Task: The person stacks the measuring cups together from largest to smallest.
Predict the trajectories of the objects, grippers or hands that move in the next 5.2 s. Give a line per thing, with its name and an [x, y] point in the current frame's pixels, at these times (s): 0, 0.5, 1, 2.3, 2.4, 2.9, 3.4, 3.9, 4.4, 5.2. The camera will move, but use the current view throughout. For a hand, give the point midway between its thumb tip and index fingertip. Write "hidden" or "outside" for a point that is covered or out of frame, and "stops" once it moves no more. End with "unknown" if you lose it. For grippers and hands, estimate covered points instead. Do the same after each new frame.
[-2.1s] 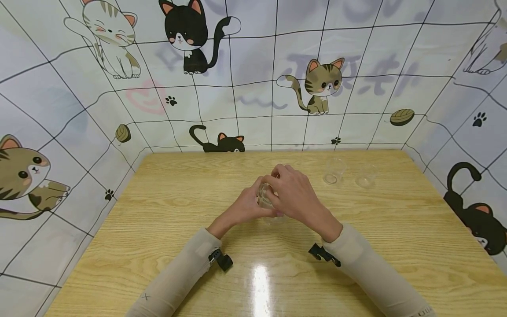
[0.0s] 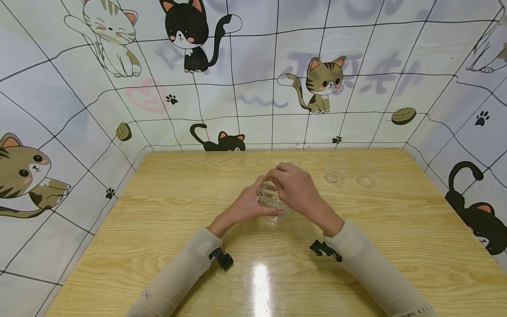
right hand: [274, 180] [273, 181] [266, 189] [272, 186] stops

